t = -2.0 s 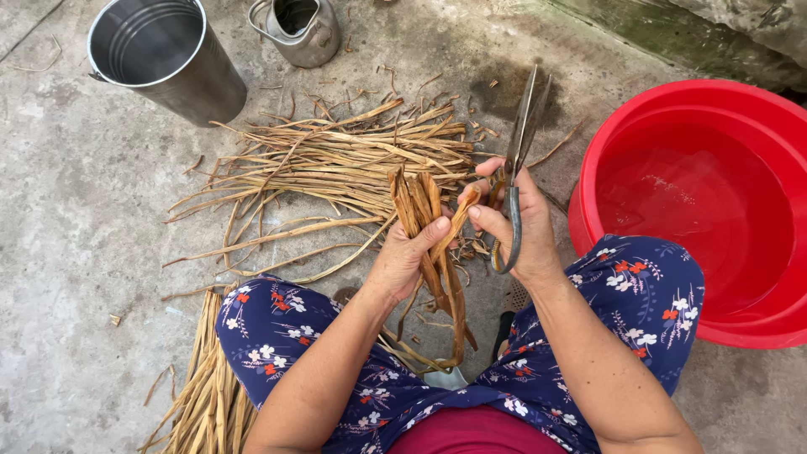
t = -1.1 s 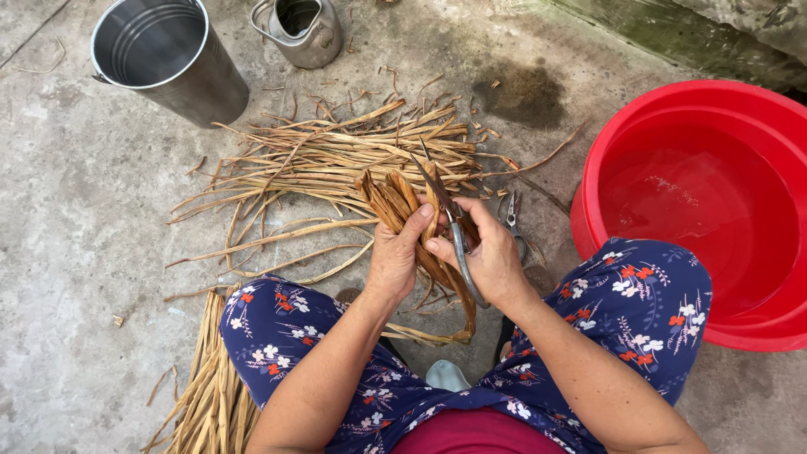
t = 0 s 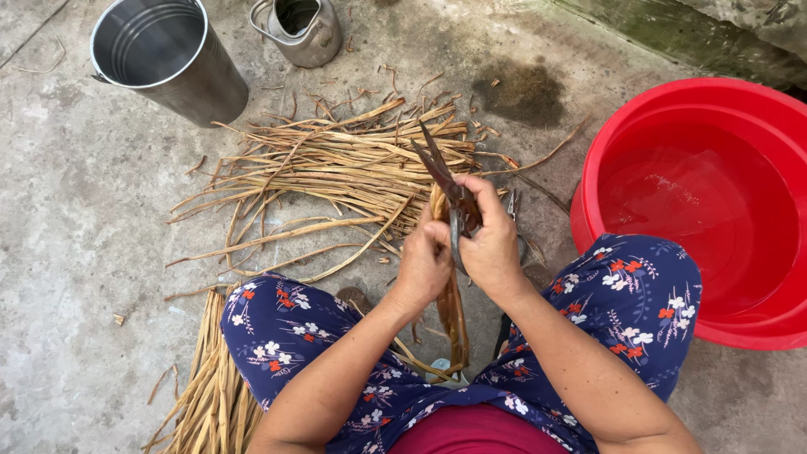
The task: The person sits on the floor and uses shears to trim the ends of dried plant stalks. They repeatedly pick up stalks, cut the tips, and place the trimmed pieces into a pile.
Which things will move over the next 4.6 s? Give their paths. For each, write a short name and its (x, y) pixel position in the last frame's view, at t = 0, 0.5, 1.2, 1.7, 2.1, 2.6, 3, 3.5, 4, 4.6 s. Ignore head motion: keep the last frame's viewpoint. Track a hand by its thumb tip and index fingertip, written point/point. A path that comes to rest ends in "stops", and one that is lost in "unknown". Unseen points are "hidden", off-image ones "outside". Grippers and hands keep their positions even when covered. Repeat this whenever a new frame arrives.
large metal shears: (453, 195) (492, 170) (463, 207) (446, 221) (445, 222) (447, 218) (452, 226) (461, 209) (477, 192) (509, 169)
bundle of dried stalks: (444, 252) (441, 246) (422, 239) (421, 240) (420, 239) (420, 239) (416, 236) (419, 236) (440, 239) (454, 244)
left hand: (448, 244)/(442, 199) (447, 216)/(449, 199) (414, 198)/(417, 190) (412, 196)/(412, 189) (417, 196)/(413, 187) (417, 197)/(413, 189) (405, 193)/(405, 186) (409, 192)/(409, 185) (445, 206)/(447, 193) (469, 229)/(472, 194)
right hand: (430, 226)/(457, 185) (462, 214)/(468, 180) (441, 242)/(463, 189) (422, 257)/(448, 205) (426, 252)/(442, 211) (433, 252)/(445, 214) (432, 254)/(439, 221) (438, 235)/(445, 210) (454, 217)/(471, 180) (475, 212)/(480, 177)

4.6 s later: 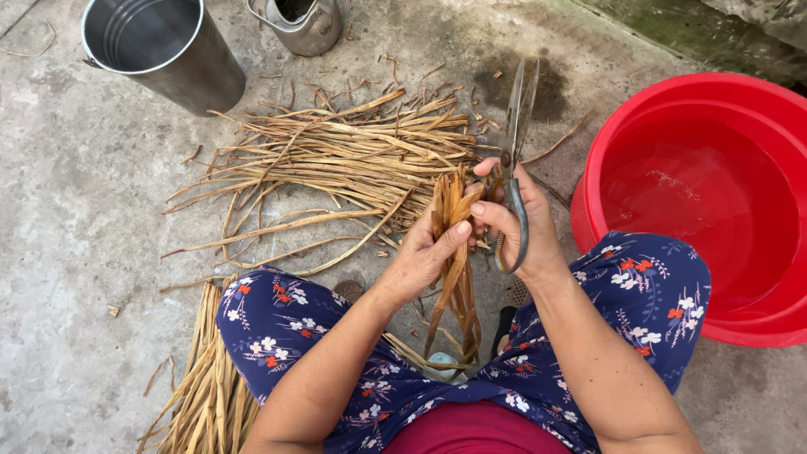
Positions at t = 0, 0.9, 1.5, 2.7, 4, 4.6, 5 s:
large metal shears: (512, 164) (457, 184) (594, 163) (479, 192) (611, 173) (592, 170) (590, 180)
bundle of dried stalks: (454, 240) (437, 192) (490, 199) (386, 185) (384, 203) (375, 201) (387, 205)
left hand: (470, 225)/(473, 189) (440, 175)/(428, 134) (389, 139)/(404, 137) (395, 198)/(401, 186) (379, 229)/(386, 215) (362, 229)/(367, 221) (369, 232)/(372, 216)
right hand: (476, 207)/(482, 172) (429, 225)/(444, 182) (519, 212)/(540, 170) (464, 233)/(481, 179) (571, 185)/(579, 165) (560, 184)/(568, 171) (552, 205)/(571, 166)

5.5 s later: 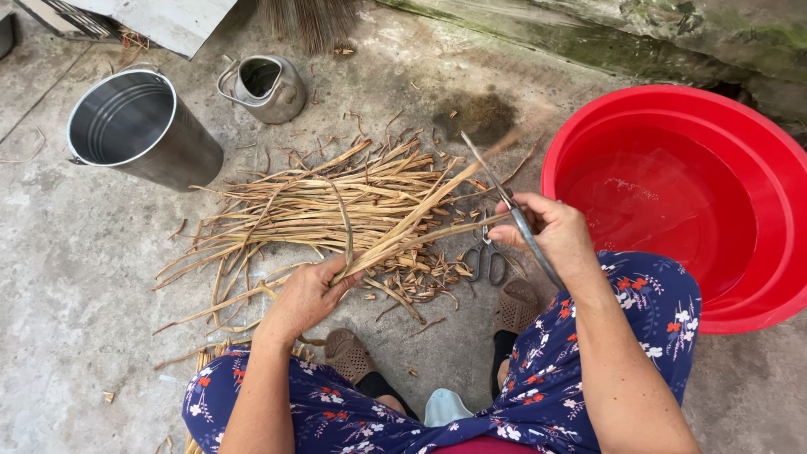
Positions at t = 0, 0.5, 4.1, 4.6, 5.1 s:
large metal shears: (514, 212) (533, 218) hidden hidden (400, 206)
bundle of dried stalks: (378, 250) (387, 305) hidden hidden hidden
left hand: (362, 277)/(360, 265) (366, 319)/(400, 279) unknown

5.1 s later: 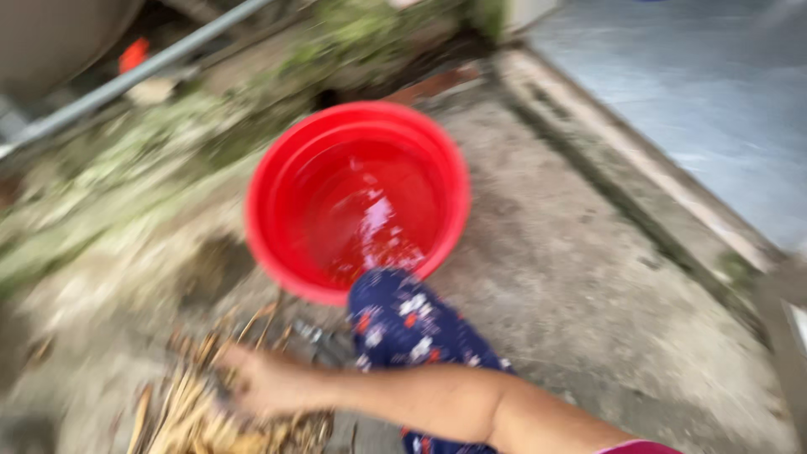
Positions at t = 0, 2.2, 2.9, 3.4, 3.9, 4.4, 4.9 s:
large metal shears: (224, 388) hidden (350, 194) (365, 203) (363, 206) (291, 221) (278, 291)
left hand: (215, 423)/(213, 413) outside outside (264, 429)/(266, 407) (283, 447)/(261, 435) outside outside/(183, 448)

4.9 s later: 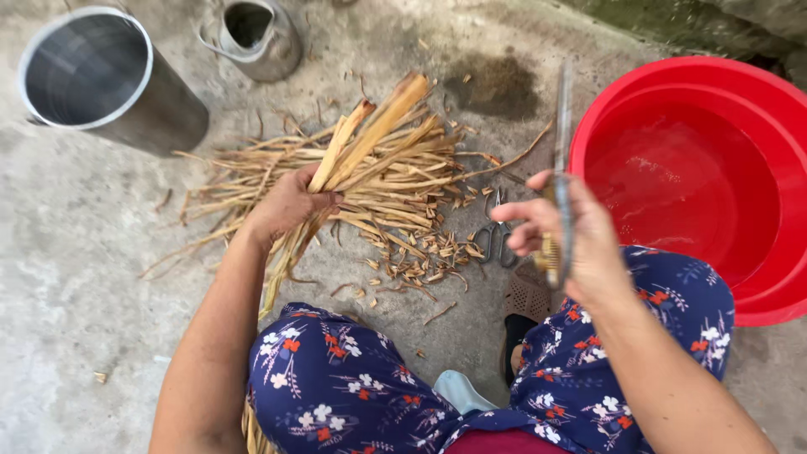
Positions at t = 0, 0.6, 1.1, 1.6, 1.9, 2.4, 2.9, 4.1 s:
large metal shears: (560, 189) (511, 143) (475, 152) (489, 145) (505, 147) (605, 127) (515, 158) (477, 171)
bundle of thick dried stalks: (325, 183) (419, 207) (426, 212) (418, 208) (428, 217) (426, 239) (442, 263) (400, 229)
left hand: (346, 199)/(347, 182) (417, 224)/(427, 221) (432, 208)/(446, 200) (439, 212)/(437, 188) (440, 221)/(447, 212) (440, 254)/(447, 254) (461, 272)/(466, 263) (400, 194)/(405, 183)
right hand: (539, 195)/(536, 183) (470, 158)/(481, 125) (441, 189)/(463, 140) (458, 181)/(481, 144) (473, 177)/(495, 143) (553, 151)/(568, 126) (485, 189)/(504, 156) (444, 197)/(460, 176)

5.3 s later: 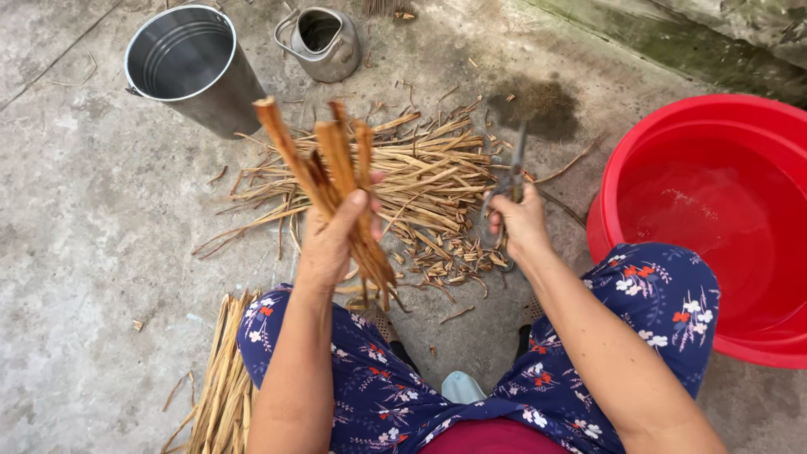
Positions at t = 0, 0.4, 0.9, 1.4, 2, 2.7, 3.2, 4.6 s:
large metal shears: (512, 183) (537, 192) (504, 221) (506, 212) (543, 205) (572, 164) (574, 177) (534, 201)
bundle of thick dried stalks: (343, 202) (395, 208) (402, 205) (415, 208) (415, 219) (443, 236) (419, 216) (418, 221)
left hand: (361, 195)/(370, 183) (423, 213)/(419, 198) (427, 211)/(422, 184) (431, 221)/(428, 202) (429, 215)/(438, 192) (451, 235)/(462, 214) (437, 234)/(431, 221) (440, 227)/(445, 219)
right hand: (481, 186)/(497, 179) (519, 226)/(529, 172) (495, 270)/(505, 210) (497, 257)/(508, 200) (511, 245)/(521, 198) (516, 206)/(540, 169) (529, 205)/(543, 171) (499, 232)/(514, 196)

